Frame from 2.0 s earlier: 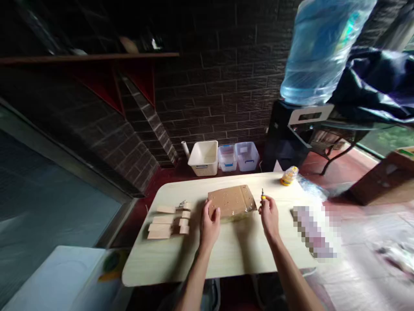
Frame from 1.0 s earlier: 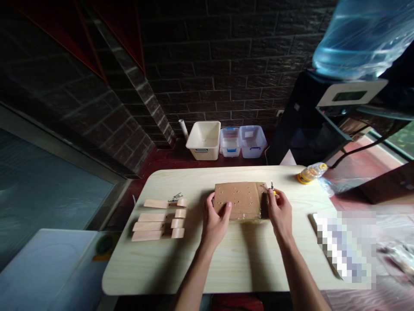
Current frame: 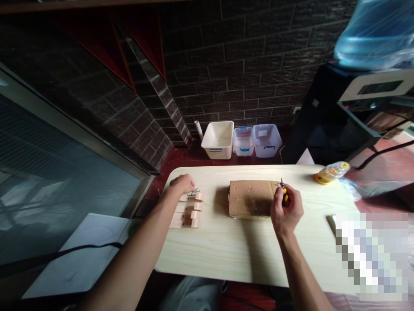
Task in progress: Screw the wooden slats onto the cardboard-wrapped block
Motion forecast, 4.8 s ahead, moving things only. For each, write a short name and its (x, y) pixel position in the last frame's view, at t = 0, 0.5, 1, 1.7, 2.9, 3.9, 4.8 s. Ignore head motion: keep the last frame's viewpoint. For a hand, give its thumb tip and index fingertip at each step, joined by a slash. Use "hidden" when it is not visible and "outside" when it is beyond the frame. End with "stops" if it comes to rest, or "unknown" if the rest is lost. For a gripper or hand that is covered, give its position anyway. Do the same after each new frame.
yellow and black screwdriver: (285, 192) (288, 193) (288, 192) (278, 188) (264, 198) (268, 202) (269, 204)
small metal screw: hidden hidden hidden (234, 192) (248, 187) (252, 196) (251, 196)
right hand: (280, 190)/(282, 186) (284, 190)/(285, 186) (283, 190)/(284, 186) (277, 188)/(277, 182) (263, 185)/(257, 194) (255, 197)/(252, 197) (254, 200)/(254, 198)

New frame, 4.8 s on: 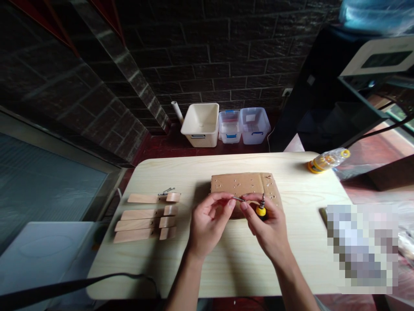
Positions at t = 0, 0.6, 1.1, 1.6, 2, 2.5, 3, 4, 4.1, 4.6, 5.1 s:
yellow and black screwdriver: (261, 209) (259, 212) (256, 212) (257, 211) (255, 212) (255, 213) (254, 212) (258, 209) (258, 209) (258, 207) (268, 202)
small metal screw: (238, 200) (233, 202) (234, 202) (234, 201) (232, 202) (231, 202) (229, 201) (234, 204) (233, 204) (237, 202) (253, 196)
left hand: (234, 202)/(232, 197) (227, 201)/(227, 199) (229, 204)/(231, 202) (227, 202)/(231, 202) (230, 204)/(231, 202) (229, 204)/(231, 202) (224, 202)/(227, 195) (195, 189)/(208, 198) (209, 192)/(208, 183) (234, 207)/(237, 205) (177, 194)/(163, 185)
right hand: (242, 205)/(242, 200) (239, 209)/(239, 205) (235, 211)/(237, 204) (235, 208)/(237, 204) (234, 211)/(235, 207) (233, 211)/(234, 207) (234, 212)/(234, 207) (239, 205)/(238, 199) (240, 205)/(238, 198) (238, 206)/(240, 200) (255, 197)/(252, 208)

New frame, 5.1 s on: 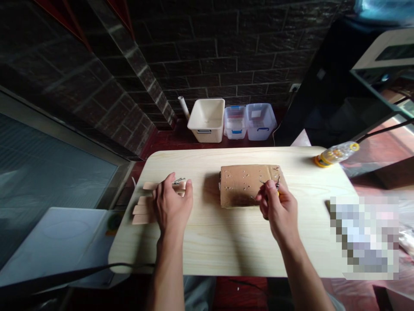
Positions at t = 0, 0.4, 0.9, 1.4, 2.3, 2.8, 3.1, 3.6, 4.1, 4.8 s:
yellow and black screwdriver: (277, 188) (283, 185) (288, 186) (302, 189) (313, 184) (310, 188) (314, 188) (303, 190) (293, 195) (287, 190)
wooden slat with hooked end: (159, 186) (160, 187) (151, 165) (226, 166) (237, 180) (237, 180) (240, 186) (243, 188) (238, 187) (239, 187)
small metal screw: (263, 182) (270, 178) (274, 177) (288, 175) (302, 176) (298, 181) (300, 182) (290, 180) (282, 191) (280, 188)
left hand: (189, 181)/(176, 173) (186, 185)/(183, 187) (186, 178)/(180, 173) (234, 195)/(239, 187) (221, 175)/(216, 170) (223, 173)/(219, 166) (225, 172)/(226, 170) (240, 181)/(234, 181) (239, 182)/(231, 175) (245, 184)/(236, 182)
right hand: (266, 183)/(261, 194) (275, 178)/(271, 189) (279, 177)/(276, 184) (295, 176)/(289, 184) (308, 177)/(299, 189) (303, 180)/(298, 194) (306, 181)/(296, 190) (293, 181)/(289, 190) (288, 193)/(287, 198) (284, 192)/(283, 190)

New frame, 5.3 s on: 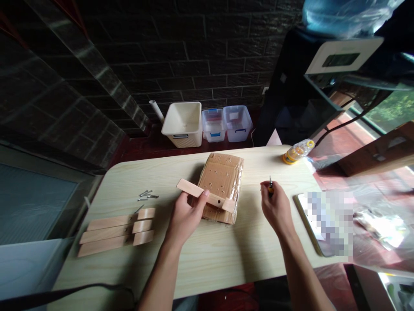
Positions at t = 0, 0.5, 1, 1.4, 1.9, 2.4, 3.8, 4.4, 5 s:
yellow and black screwdriver: (271, 187) (309, 189) (266, 188) (263, 187) (271, 185) (250, 199) (249, 196) stops
wooden slat with hooked end: (206, 196) (205, 195) (209, 196) (208, 198) (208, 198) (212, 201) (193, 192) (197, 193) (204, 197)
small metal screw: (269, 184) (292, 176) (278, 180) (267, 182) (255, 185) (253, 185) hidden hidden hidden
left hand: (209, 190)/(203, 188) (210, 188)/(201, 185) (212, 191)/(204, 190) (207, 192)/(199, 191) (194, 189)/(195, 205) (213, 216)/(202, 188) (186, 190)/(189, 189) (192, 191)/(193, 191) (198, 193)/(197, 191)
right hand: (264, 184)/(262, 186) (296, 174)/(296, 177) (259, 186)/(258, 188) (257, 186)/(256, 188) (257, 180)/(259, 183) (233, 206)/(233, 202) (231, 199)/(239, 182) (233, 200)/(238, 181) (233, 196)/(238, 181)

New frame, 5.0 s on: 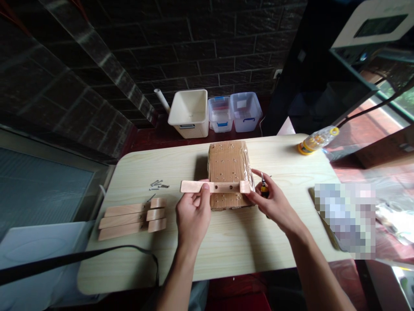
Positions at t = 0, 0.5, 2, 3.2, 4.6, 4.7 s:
yellow and black screwdriver: (263, 187) (273, 190) (275, 189) (297, 181) (295, 186) (295, 186)
wooden slat with hooked end: (215, 187) (223, 190) (229, 196) stops
left hand: (210, 183)/(208, 182) (217, 189)/(214, 183) (221, 203)/(219, 193) (220, 201)/(208, 178) (203, 195)/(194, 176) (210, 199)/(199, 176)
right hand: (247, 188)/(251, 172) (252, 192)/(253, 184) (257, 188)/(260, 192) (283, 173)/(282, 177) (290, 172)/(286, 163) (290, 172)/(286, 164)

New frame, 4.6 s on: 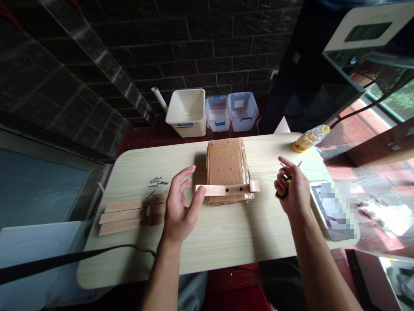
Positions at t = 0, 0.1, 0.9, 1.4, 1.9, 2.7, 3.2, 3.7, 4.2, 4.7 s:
cardboard-wrapped block: (228, 170) (228, 170) (228, 170) (228, 170) (229, 172) (228, 183) (228, 187) (226, 199) (227, 198) (229, 195)
yellow and black screwdriver: (289, 180) (289, 180) (286, 178) (295, 188) (289, 200) (289, 199) (283, 172) (284, 170) (277, 169) (277, 170)
wooden slat with hooked end: (227, 189) (227, 189) (227, 189) (227, 189) (230, 191) (259, 185) (257, 189) (248, 206) (247, 208) (246, 212)
small metal screw: hidden hidden hidden (283, 165) (284, 176) (275, 165) (270, 160) (272, 158) (264, 156) (265, 156)
left hand: (203, 188)/(194, 171) (209, 192)/(198, 171) (210, 193)/(197, 171) (175, 183)/(173, 176) (180, 171)/(202, 168) (205, 183)/(192, 171) (256, 178)/(249, 165) (245, 188)/(240, 176) (242, 193)/(237, 172) (240, 190)/(241, 186)
right hand: (284, 167)/(280, 159) (284, 167)/(281, 160) (281, 165)/(280, 160) (284, 170)/(284, 168) (287, 175)/(285, 182) (282, 181)/(277, 186) (273, 158)/(270, 165) (276, 156)/(273, 163) (267, 155)/(266, 160) (267, 156)/(268, 160)

